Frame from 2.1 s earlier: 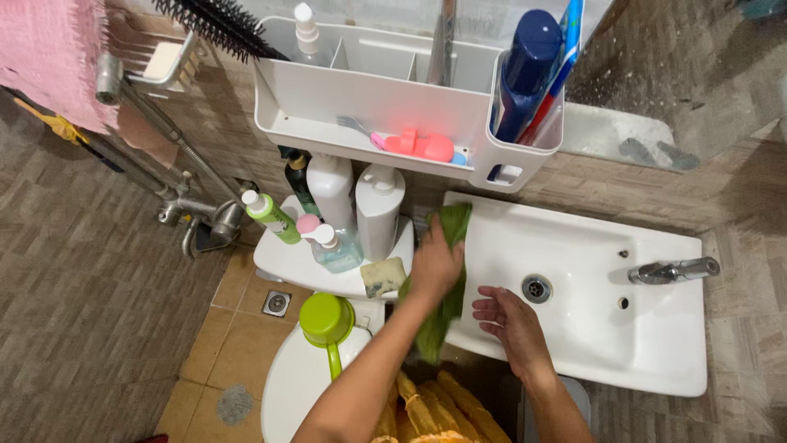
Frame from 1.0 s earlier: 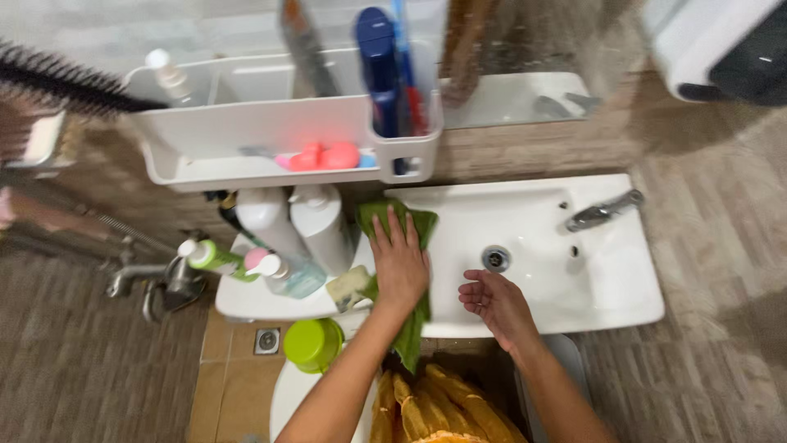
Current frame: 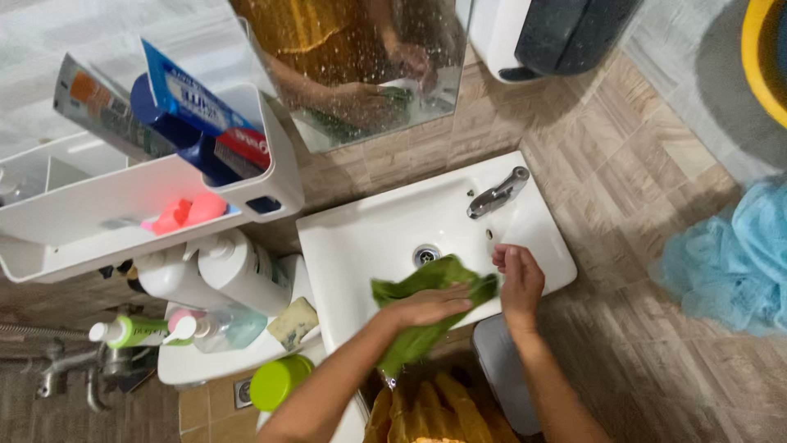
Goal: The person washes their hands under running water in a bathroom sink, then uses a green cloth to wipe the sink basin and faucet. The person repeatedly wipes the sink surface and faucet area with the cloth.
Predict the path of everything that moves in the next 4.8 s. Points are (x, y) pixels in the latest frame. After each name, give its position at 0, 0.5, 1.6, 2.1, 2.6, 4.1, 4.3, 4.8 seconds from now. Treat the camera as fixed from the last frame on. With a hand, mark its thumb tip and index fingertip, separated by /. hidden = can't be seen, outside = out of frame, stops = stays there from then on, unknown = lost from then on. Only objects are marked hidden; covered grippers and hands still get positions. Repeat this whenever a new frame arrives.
green cleaning cloth: (424, 308) (417, 253) (418, 195) (427, 241) (393, 303) (306, 265) (332, 254) (416, 207)
left hand: (469, 305)/(473, 286) (460, 260)/(454, 230) (445, 208)/(472, 183) (476, 244)/(464, 218) (447, 316)/(444, 310) (341, 245)/(327, 212) (367, 239)/(369, 203) (442, 213)/(462, 189)
right hand: (514, 250)/(497, 249) (511, 253)/(501, 249) (499, 244)/(496, 238) (506, 243)/(498, 239) (471, 254)/(472, 254) (446, 261)/(447, 261) (448, 259)/(449, 258) (458, 252)/(455, 249)

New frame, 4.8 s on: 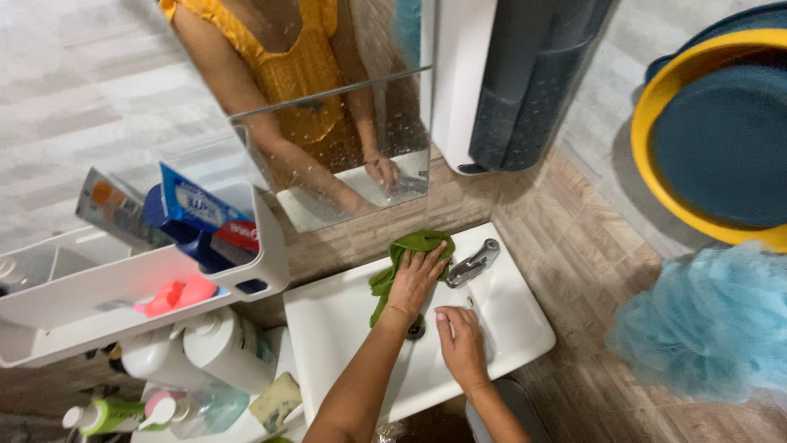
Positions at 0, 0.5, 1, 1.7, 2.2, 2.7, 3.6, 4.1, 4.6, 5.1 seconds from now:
green cleaning cloth: (403, 271) (347, 311) (350, 327) (403, 424) (422, 385) (340, 366) (346, 328) (366, 343) (466, 351) (505, 291)
left hand: (428, 277)/(446, 254) (348, 312)/(363, 281) (368, 328)/(350, 299) (396, 399)/(396, 397) (389, 364)/(397, 330) (295, 386)/(289, 355) (287, 361)/(283, 343) (316, 350)/(314, 327) (374, 337)/(380, 320) (387, 337)/(395, 320)
right hand: (441, 315)/(439, 312) (444, 317)/(440, 315) (441, 318)/(440, 315) (441, 318)/(433, 317) (459, 321)/(453, 314) (307, 375)/(298, 334) (328, 339)/(327, 308) (341, 371)/(345, 338) (455, 363)/(458, 351) (481, 292)/(491, 276)

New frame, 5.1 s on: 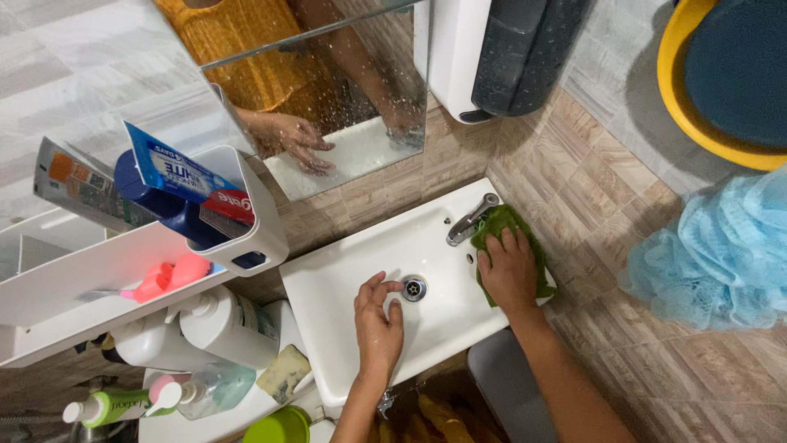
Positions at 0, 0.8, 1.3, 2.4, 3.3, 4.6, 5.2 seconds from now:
green cleaning cloth: (507, 249) (498, 243) (459, 285) (397, 371) (518, 299) (413, 320) (440, 188)
left hand: (393, 306)/(400, 288) (426, 308)/(434, 296) (417, 316)/(423, 301) (336, 303)/(340, 290) (391, 301)/(398, 290) (404, 311)/(397, 286) (462, 195)/(466, 164)
right hand: (482, 252)/(491, 235) (488, 252)/(489, 238) (460, 296)/(444, 278) (410, 403)/(393, 402) (527, 325)/(519, 320) (419, 340)/(411, 292) (473, 254)/(486, 226)

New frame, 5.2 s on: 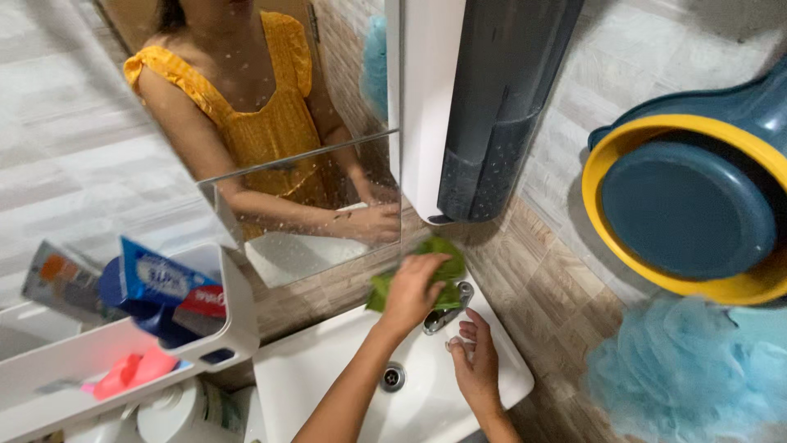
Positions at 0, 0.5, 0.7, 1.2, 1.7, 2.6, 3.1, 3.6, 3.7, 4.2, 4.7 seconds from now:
green cleaning cloth: (421, 278) (427, 277) (410, 290) (358, 314) (291, 356) outside outside outside outside outside (308, 408)
left hand: (441, 285)/(445, 257) (459, 285)/(473, 279) (438, 294)/(455, 288) (373, 324)/(386, 310) (300, 361)/(309, 344) outside outside/(237, 436) (293, 424)/(291, 414) outside outside outside/(279, 434)
right hand: (455, 342)/(467, 314) (463, 336)/(478, 314) (467, 335)/(480, 313) (463, 347)/(476, 324) (415, 376)/(423, 352) (355, 434)/(351, 426) outside outside/(321, 433) outside/(312, 438) outside/(308, 429) (283, 416)/(287, 369)

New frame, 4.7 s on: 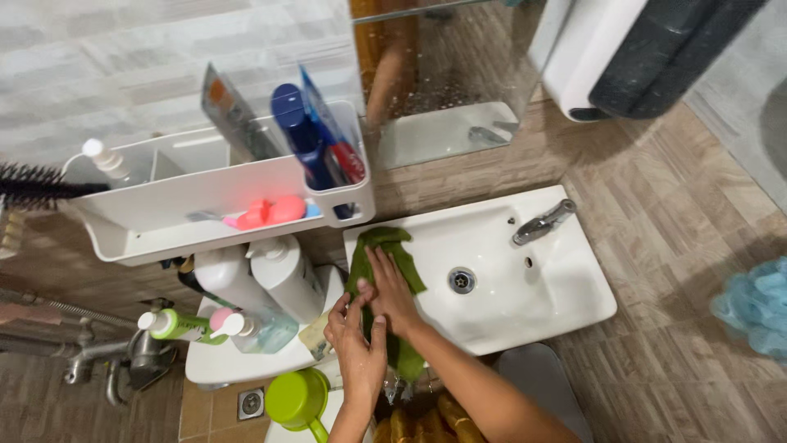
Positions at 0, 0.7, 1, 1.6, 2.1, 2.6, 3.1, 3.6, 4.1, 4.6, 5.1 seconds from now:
green cleaning cloth: (387, 283) (492, 260) (496, 275) (561, 287) (550, 268) (555, 263) (507, 321) (445, 340) (499, 316) (553, 189) (543, 205)
left hand: (380, 321)/(370, 295) (434, 308)/(432, 286) (456, 313)/(455, 290) (461, 307)/(463, 288) (489, 298)/(491, 282) (489, 301)/(490, 287) (445, 283)/(448, 268) (430, 281)/(433, 268) (440, 285)/(442, 272) (443, 281)/(446, 270) (456, 287)/(458, 273)
right hand: (365, 286)/(370, 248) (461, 274)/(474, 249) (469, 298)/(475, 270) (547, 309)/(567, 282) (536, 285)/(543, 253) (535, 268)/(550, 246) (483, 342)/(504, 321) (406, 375)/(417, 351) (475, 327)/(483, 319) (545, 208)/(562, 200) (511, 215)/(530, 212)

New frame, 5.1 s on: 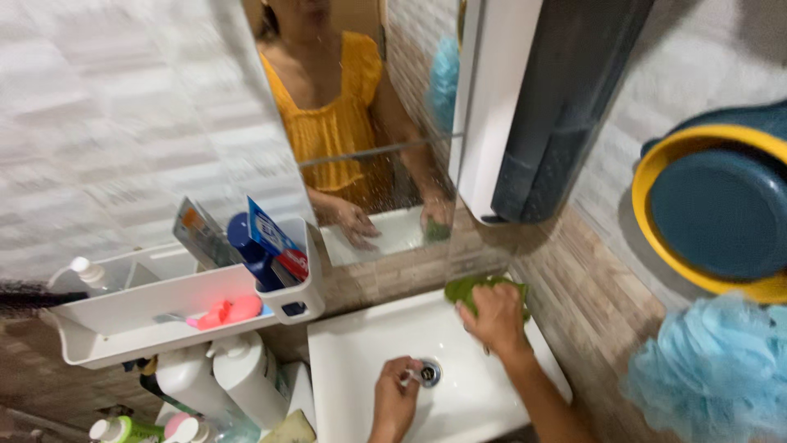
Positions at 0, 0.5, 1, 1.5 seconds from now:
green cleaning cloth: (486, 297) (478, 323) (463, 367) (528, 347)
left hand: (415, 381)/(417, 366) (412, 374)/(411, 361) (400, 376)/(402, 362) (397, 373)/(399, 361)
right hand: (458, 306)/(476, 303) (445, 341)/(453, 320) (464, 369)/(469, 360) (513, 364)/(526, 348)

